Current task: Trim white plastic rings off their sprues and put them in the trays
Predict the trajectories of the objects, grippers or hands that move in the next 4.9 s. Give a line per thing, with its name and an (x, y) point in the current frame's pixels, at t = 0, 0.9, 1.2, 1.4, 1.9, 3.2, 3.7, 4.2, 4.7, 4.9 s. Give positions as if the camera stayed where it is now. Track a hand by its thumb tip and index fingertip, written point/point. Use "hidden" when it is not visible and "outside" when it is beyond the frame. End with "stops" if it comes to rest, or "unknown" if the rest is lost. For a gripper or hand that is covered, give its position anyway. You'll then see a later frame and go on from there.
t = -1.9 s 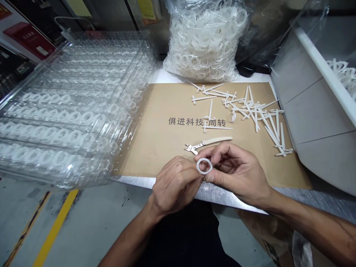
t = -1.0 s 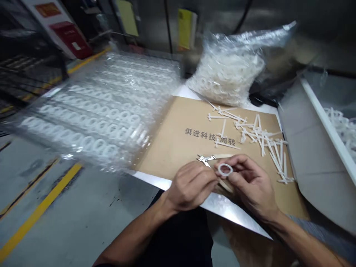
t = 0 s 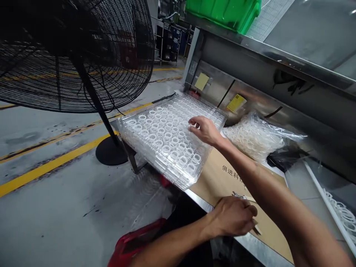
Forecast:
white-handled cutting pliers: (241, 197) (242, 203) (239, 200) (241, 200) (229, 200) (232, 202) (234, 201) (234, 201) (234, 200) (244, 201)
white plastic ring: hidden hidden hidden hidden hidden (223, 168) (224, 168) (227, 175) stops
white plastic sprue: hidden hidden hidden hidden hidden (231, 169) (232, 169) (232, 177) (232, 178) (236, 175)
right hand: (190, 128)/(188, 125) (248, 226)/(250, 206) (244, 219)/(250, 199) (248, 215)/(249, 201) (239, 214)/(236, 194) (243, 221)/(241, 200) (244, 222)/(244, 199) (244, 218)/(242, 198) (244, 219)/(243, 198) (253, 213)/(247, 195)

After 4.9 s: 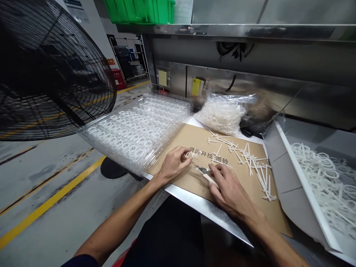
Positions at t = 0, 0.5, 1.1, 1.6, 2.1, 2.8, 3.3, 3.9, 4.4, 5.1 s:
white-handled cutting pliers: (207, 174) (208, 176) (207, 177) (207, 177) (207, 176) (207, 176) (208, 175) (213, 168) (216, 165) (218, 164)
white plastic ring: (188, 155) (193, 162) stops
white plastic sprue: (197, 152) (205, 158) stops
left hand: (190, 157)/(191, 153) (194, 164)/(194, 159) (194, 166)/(193, 157) (195, 166)/(195, 158) (195, 167)/(195, 159) (196, 166)/(197, 160) (198, 166)/(195, 158) (199, 168)/(193, 158) stops
right hand: (212, 182)/(207, 167) (213, 178)/(204, 183) (210, 177)/(205, 185) (211, 177)/(205, 186) (210, 176)/(205, 186) (210, 178)/(206, 188) (212, 174)/(206, 185) (220, 169)/(206, 169) (224, 168)/(209, 167) (227, 168)/(212, 163)

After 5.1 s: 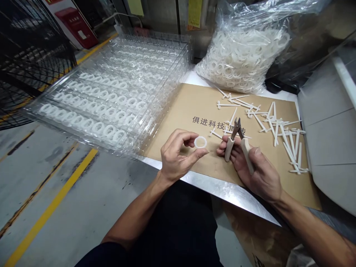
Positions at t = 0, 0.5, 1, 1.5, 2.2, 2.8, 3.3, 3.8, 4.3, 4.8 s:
white-handled cutting pliers: (238, 139) (238, 140) (234, 140) (233, 141) (232, 147) hidden hidden (227, 156) (238, 135) (236, 134)
white plastic ring: (200, 142) (201, 142) (191, 160) (93, 78) hidden hidden hidden hidden hidden hidden
white plastic ring: hidden hidden hidden hidden hidden hidden hidden outside (295, 146) (200, 151)
white plastic ring: hidden hidden hidden hidden hidden hidden hidden hidden (329, 145) (214, 136)
white plastic sprue: hidden hidden hidden hidden hidden hidden hidden hidden (311, 145) (207, 143)
left hand: (210, 152)/(199, 138) (209, 149)/(199, 138) (200, 171)/(199, 154) (102, 77)/(109, 76) (144, 44)/(139, 50) outside outside unknown
right hand: (252, 145)/(227, 138) (253, 145)/(228, 138) (249, 145)/(228, 140) (247, 145)/(227, 140) (243, 149)/(219, 142) (221, 167)/(221, 147) (224, 173)/(222, 154) (219, 169)/(222, 146) (234, 141)/(237, 134) (236, 141)/(236, 129)

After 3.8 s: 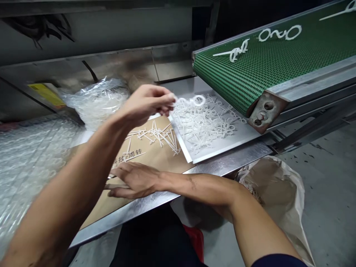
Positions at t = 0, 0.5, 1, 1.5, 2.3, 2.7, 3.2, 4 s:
white-handled cutting pliers: (116, 182) (127, 160) (126, 160) (112, 180) (107, 190) (109, 190) (109, 190) (112, 188)
white plastic ring: (177, 102) (139, 151) (108, 192) (77, 191) (82, 193) stops
white plastic ring: (199, 100) (155, 138) (116, 171) (101, 166) (114, 166) stops
white plastic sprue: (189, 101) (148, 143) (113, 180) (95, 175) (110, 175) stops
left hand: (176, 100)/(171, 104) (88, 178)/(86, 176) (111, 195)/(105, 186) (81, 193)/(76, 188) (91, 195)/(78, 189) (92, 194)/(79, 188) stops
right hand: (108, 198)/(109, 179) (124, 167)/(130, 159) (127, 165)/(126, 156) (112, 179)/(112, 183) (106, 190)/(110, 199) (106, 189)/(112, 200) (106, 189)/(113, 201) (110, 190)/(115, 200)

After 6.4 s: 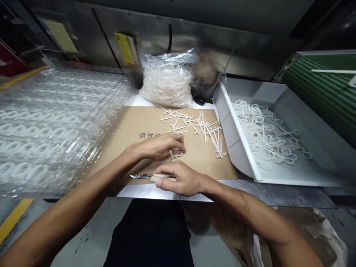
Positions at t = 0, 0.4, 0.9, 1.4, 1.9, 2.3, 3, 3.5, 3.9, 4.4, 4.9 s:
white-handled cutting pliers: (155, 177) (155, 174) (164, 153) stops
white plastic ring: (178, 153) (166, 155) (150, 143) (142, 145) (143, 146) (144, 147) (145, 147) (143, 146) stops
white plastic sprue: (172, 155) (175, 157) (162, 134) (159, 136) (162, 139) (164, 140) (166, 141) (162, 144) stops
left hand: (176, 151)/(186, 155) (165, 156)/(171, 150) (153, 147)/(153, 141) (146, 147)/(144, 141) (148, 149)/(147, 142) (149, 150)/(148, 143) (150, 149)/(150, 142) (150, 150)/(147, 141) (150, 151)/(145, 141) stops
right hand: (157, 184)/(156, 183) (158, 179)/(159, 184) (166, 158)/(163, 163) (167, 156)/(165, 163) (168, 156)/(163, 161) (167, 156)/(165, 163) (169, 158)/(165, 164) (168, 156)/(167, 165) (168, 156)/(167, 166) (167, 156)/(163, 162) (168, 157)/(163, 163)

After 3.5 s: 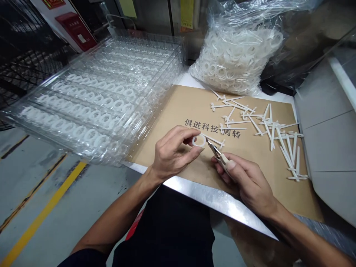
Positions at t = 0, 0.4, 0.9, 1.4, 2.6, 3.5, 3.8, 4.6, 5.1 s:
white plastic ring: (199, 140) (199, 141) (198, 141) (198, 141) (218, 166) (219, 167) (218, 168) (218, 162) (221, 163)
left hand: (205, 147)/(203, 135) (204, 148)/(202, 134) (205, 152)/(200, 134) (206, 151)/(200, 135) (222, 174)/(223, 163) (225, 184)/(216, 165) (226, 186)/(216, 165) (220, 175)/(215, 165) (220, 172)/(213, 161)
right hand: (224, 159)/(216, 167) (225, 159)/(217, 169) (224, 160)/(212, 163) (224, 160)/(212, 164) (221, 164)/(217, 173) (228, 157)/(218, 169) (226, 156)/(217, 169) (221, 165)/(220, 157) (221, 170)/(219, 157)

